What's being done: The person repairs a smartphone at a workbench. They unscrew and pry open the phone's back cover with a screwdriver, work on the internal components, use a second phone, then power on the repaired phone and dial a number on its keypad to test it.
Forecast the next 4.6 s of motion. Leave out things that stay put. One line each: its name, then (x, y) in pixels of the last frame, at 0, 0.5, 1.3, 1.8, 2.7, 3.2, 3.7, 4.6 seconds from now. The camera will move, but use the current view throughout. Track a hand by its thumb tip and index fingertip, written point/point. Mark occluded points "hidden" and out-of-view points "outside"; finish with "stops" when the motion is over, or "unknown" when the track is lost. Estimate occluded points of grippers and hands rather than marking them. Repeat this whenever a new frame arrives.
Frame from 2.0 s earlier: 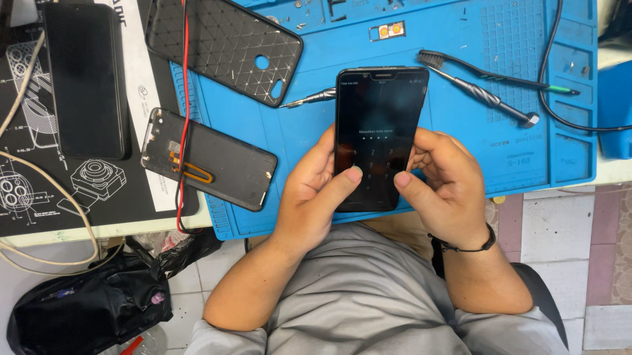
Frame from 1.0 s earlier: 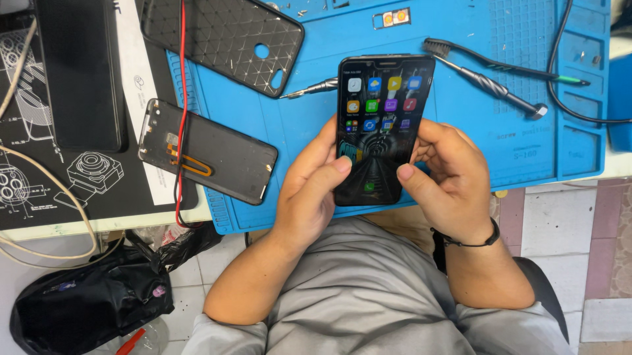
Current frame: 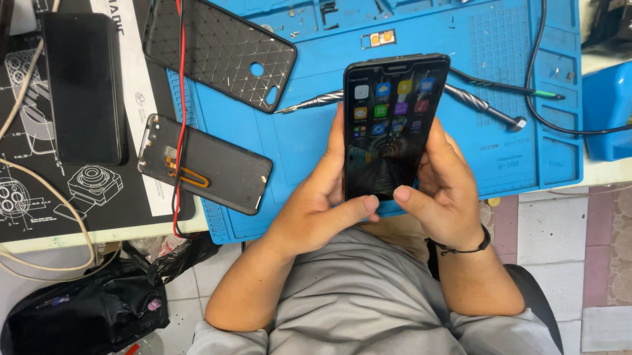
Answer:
black smartphone with lit screen: (390, 126) (389, 121) (386, 121) (392, 124) (384, 120) (381, 121) stops
left hand: (372, 201)/(342, 107) (358, 186)/(350, 108) (353, 191)/(349, 110) (367, 186)/(357, 114) (361, 190)/(352, 114) (360, 188)/(350, 114) (361, 187)/(348, 115) (360, 195)/(342, 114)
right hand: (393, 190)/(413, 109) (400, 184)/(407, 112) (401, 184)/(403, 120) (397, 170)/(410, 131) (389, 160)/(400, 138) (394, 172)/(399, 133) stops

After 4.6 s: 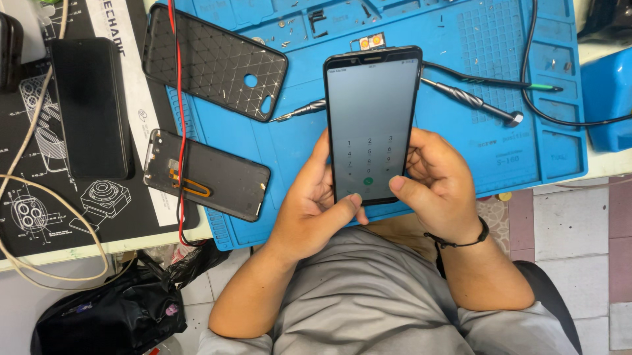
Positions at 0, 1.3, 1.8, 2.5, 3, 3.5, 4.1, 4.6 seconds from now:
right hand: (392, 178)/(392, 133) (394, 173)/(394, 139) (405, 166)/(397, 138) (402, 174)/(396, 136) (393, 151)/(432, 71) (392, 174)/(397, 125) (406, 145)/(445, 59) (396, 168)/(429, 74)

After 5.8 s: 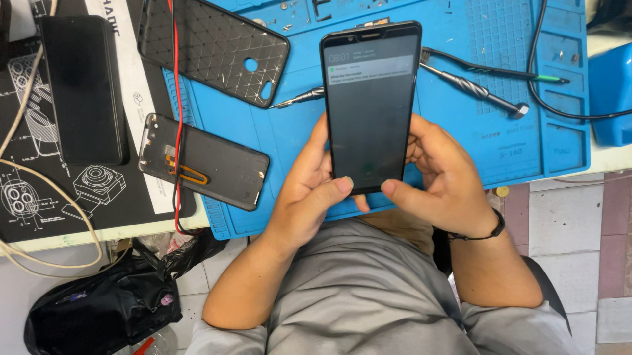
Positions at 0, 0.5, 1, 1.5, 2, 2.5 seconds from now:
left hand: (349, 185)/(338, 104) (352, 187)/(342, 106) (358, 191)/(346, 109) stops
right hand: (386, 183)/(388, 117) (391, 184)/(393, 120) (388, 145)/(402, 120) (400, 145)/(404, 117) (375, 149)/(399, 116) (393, 143)/(404, 117)

